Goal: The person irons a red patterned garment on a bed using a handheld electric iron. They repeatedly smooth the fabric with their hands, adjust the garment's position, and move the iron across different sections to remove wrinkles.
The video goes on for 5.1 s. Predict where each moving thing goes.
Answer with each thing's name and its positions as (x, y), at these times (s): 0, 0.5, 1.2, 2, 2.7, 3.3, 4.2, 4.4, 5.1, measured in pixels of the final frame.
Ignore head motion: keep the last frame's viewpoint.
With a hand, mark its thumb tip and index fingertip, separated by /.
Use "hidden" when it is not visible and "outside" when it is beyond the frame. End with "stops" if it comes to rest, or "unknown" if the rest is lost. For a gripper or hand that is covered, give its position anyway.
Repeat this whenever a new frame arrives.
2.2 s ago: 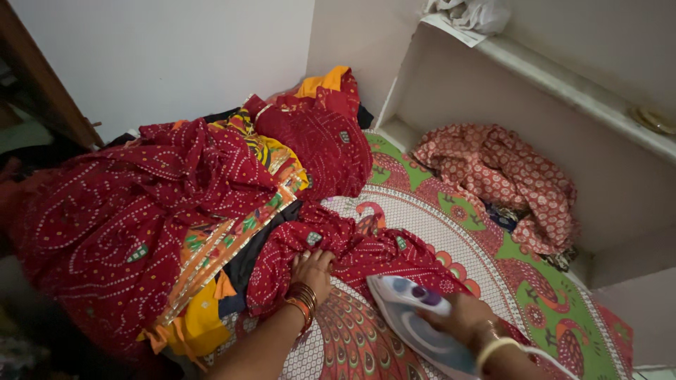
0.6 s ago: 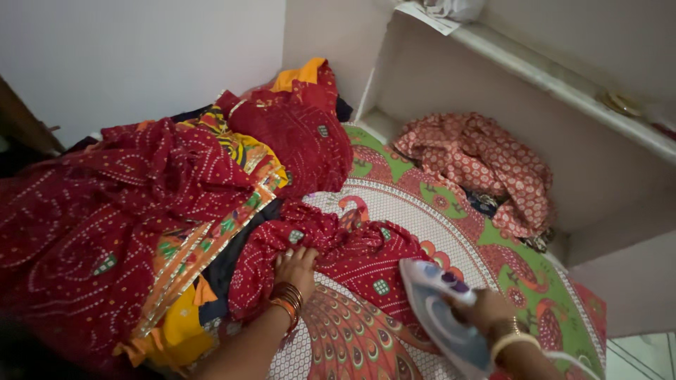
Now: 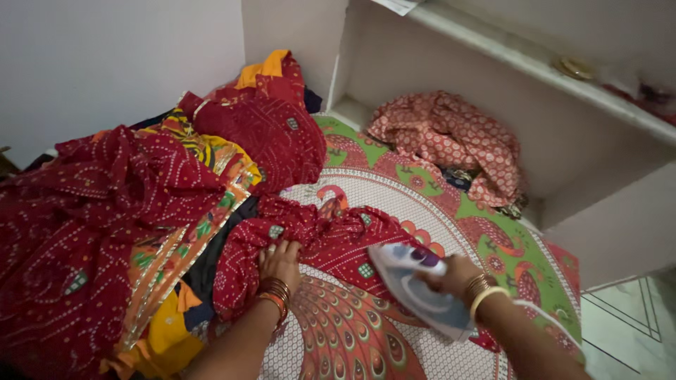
white and blue electric iron: (423, 289) (459, 318) (473, 278) (518, 352) (517, 319) (488, 318) (432, 282) (408, 280) (406, 278)
left hand: (294, 257)/(298, 248) (316, 265)/(311, 242) (417, 286)/(413, 258) (396, 278)/(387, 245) (392, 275)/(383, 247) (389, 274)/(378, 246) (341, 276)/(340, 249) (329, 279)/(327, 250) (303, 274)/(304, 253)
right hand: (417, 277)/(436, 283) (454, 306)/(474, 325) (468, 253)/(492, 261) (518, 323)/(552, 347) (513, 290)/(541, 314) (479, 294)/(502, 309) (425, 269)/(444, 275) (398, 270)/(418, 275) (399, 271)/(414, 261)

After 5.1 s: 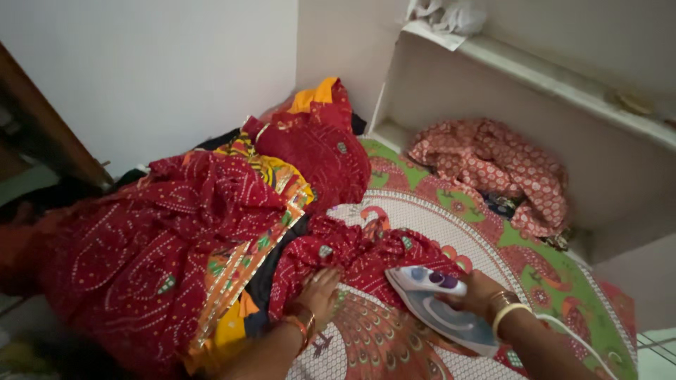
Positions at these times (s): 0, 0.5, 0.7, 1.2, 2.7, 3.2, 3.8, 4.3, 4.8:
white and blue electric iron: (443, 306) (365, 281) (374, 283) (474, 332) (564, 376) outside (638, 332) (641, 371) outside
red dotted patterned garment: (375, 266) (375, 266) (375, 266) (375, 266) (375, 266) (375, 266) (375, 266) (385, 265) (398, 297)
left hand: (339, 292)/(341, 270) (322, 276)/(327, 250) (319, 276)/(328, 248) (335, 281)/(335, 272) (413, 317)/(410, 285) (412, 314)/(408, 282) (396, 318)/(409, 289) (377, 301)/(389, 286) outside/(421, 372)
right hand: (436, 299)/(451, 289) (374, 290)/(399, 281) (385, 284)/(403, 280) (482, 314)/(506, 324) (551, 343)/(610, 367) outside (613, 361)/(631, 348) (545, 354)/(560, 343) (434, 365)/(435, 353)

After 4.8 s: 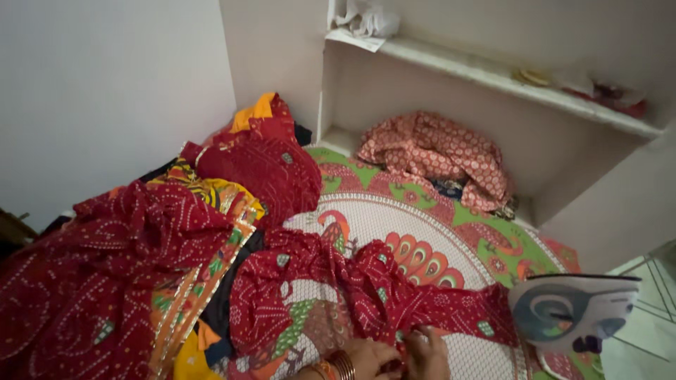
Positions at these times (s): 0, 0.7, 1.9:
red dotted patterned garment: (364, 290) (373, 303) (360, 309)
left hand: (393, 373)/(395, 356) (384, 303)/(389, 300) (363, 273)/(364, 265)
right hand: (408, 347)/(407, 336) (383, 344)/(387, 338) (436, 303)/(443, 273)

